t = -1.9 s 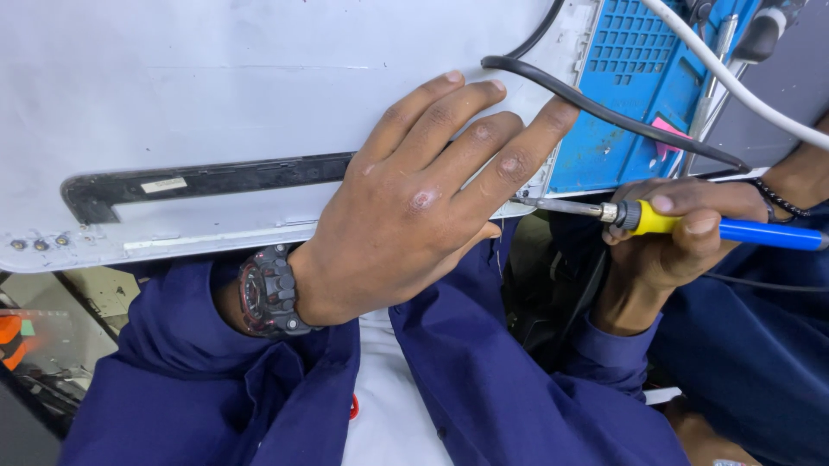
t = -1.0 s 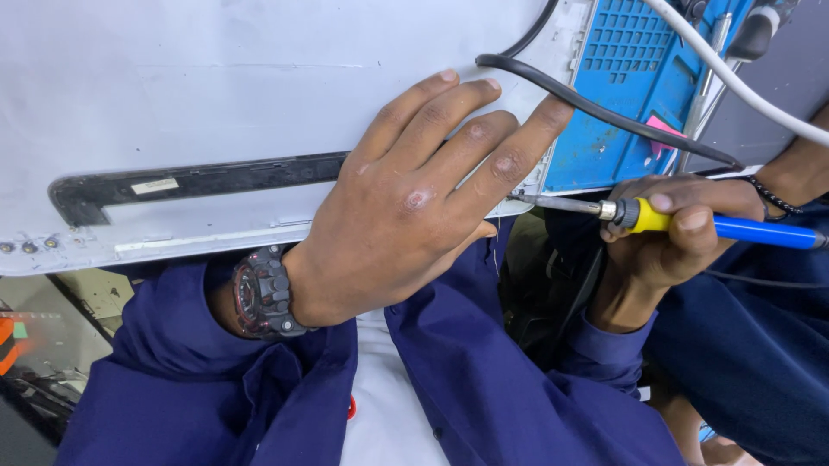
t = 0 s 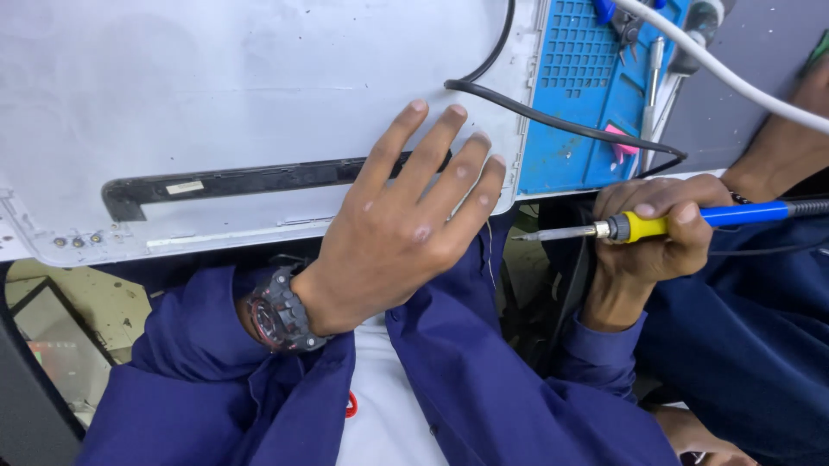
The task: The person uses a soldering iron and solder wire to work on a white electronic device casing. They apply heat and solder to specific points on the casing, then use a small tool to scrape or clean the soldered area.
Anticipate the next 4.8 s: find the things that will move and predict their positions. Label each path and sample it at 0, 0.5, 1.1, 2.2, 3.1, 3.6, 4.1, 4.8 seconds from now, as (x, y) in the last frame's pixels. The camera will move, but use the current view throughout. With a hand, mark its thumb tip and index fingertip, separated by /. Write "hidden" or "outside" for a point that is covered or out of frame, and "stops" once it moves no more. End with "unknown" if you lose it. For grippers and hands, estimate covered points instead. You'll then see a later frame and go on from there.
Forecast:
blue and yellow soldering iron: (654, 224) (744, 265) outside hidden hidden hidden hidden hidden
white laptop lid casing: (266, 91) (243, 34) (259, 61) (294, 33) (270, 75) (265, 81) (287, 65) (313, 53)
small metal hinge bracket: hidden outside outside outside outside outside outside (679, 170)
left hand: (483, 169)/(494, 167) (476, 246)/(498, 220) (441, 301)/(478, 276) (407, 257)/(406, 278) (410, 282)/(436, 264) (446, 301)/(472, 243) (477, 270)/(481, 259) (510, 271)/(506, 262)
right hand: (677, 208)/(642, 213) (811, 262)/(752, 262) unknown

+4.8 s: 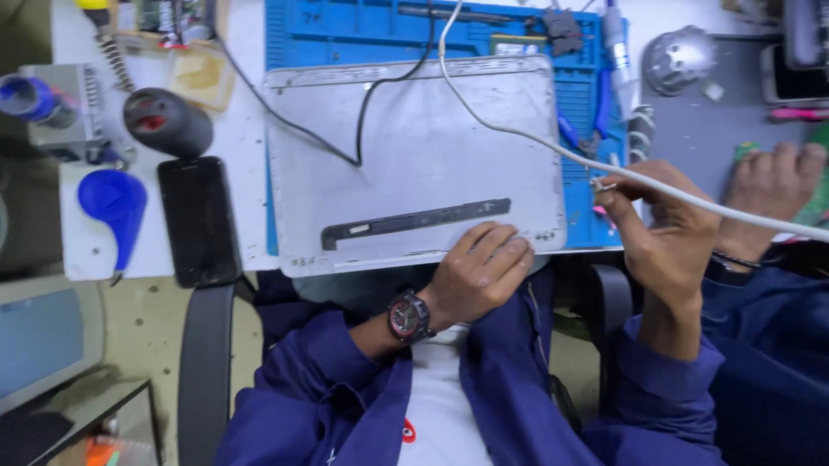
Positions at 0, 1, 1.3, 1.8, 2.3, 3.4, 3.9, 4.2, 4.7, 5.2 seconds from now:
small metal hinge bracket: (604, 185) (552, 273) (557, 281) (518, 284) (335, 316) (208, 215) (204, 187) (214, 183) (234, 190) (299, 248)
left hand: (529, 250)/(528, 253) (533, 301)/(533, 282) (514, 299)/(520, 303) (486, 292)/(503, 296) (400, 298)/(405, 268) (265, 222)/(272, 224) (271, 216)/(278, 232) (272, 215)/(282, 232) (282, 218)/(291, 229) (484, 355)/(483, 361)
right hand: (599, 185)/(602, 180) (542, 275)/(532, 280) (537, 281)/(543, 275) (514, 302)/(505, 290) (418, 314)/(414, 332) (309, 258)/(301, 256) (317, 253)/(309, 250) (314, 255)/(310, 249) (317, 244)/(310, 244) (324, 270)/(314, 260)

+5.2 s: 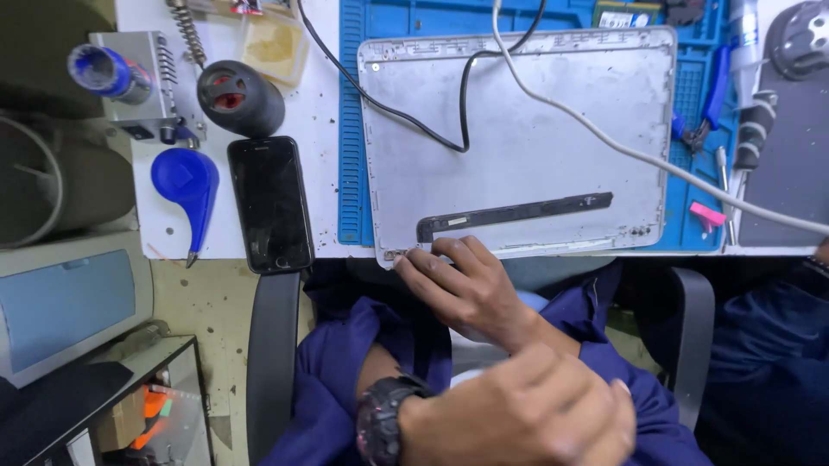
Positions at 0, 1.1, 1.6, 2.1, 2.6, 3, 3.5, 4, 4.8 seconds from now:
white laptop lid casing: (518, 145) (518, 145) (518, 145) (497, 154) (490, 147) (487, 145) (480, 148) (488, 193) (519, 190)
small metal hinge bracket: (402, 256) (399, 265) (399, 254) (408, 258) (407, 257) (407, 257) (411, 262) (417, 309) (417, 295)
left hand: (608, 390)/(603, 394) (390, 267)/(391, 259) (378, 263)/(390, 249) (381, 269)/(397, 252) (396, 271)/(402, 252) (396, 269)/(402, 252) (402, 270)/(405, 259) (416, 315)/(410, 316) (408, 298)/(410, 295)
right hand: (411, 272)/(400, 260) (419, 279)/(402, 275) (414, 267)/(409, 270) (609, 186)/(609, 187) (686, 155)/(693, 147) (678, 153)/(685, 122) (678, 144)/(680, 125) (683, 178)/(678, 166) (712, 122)/(684, 103)

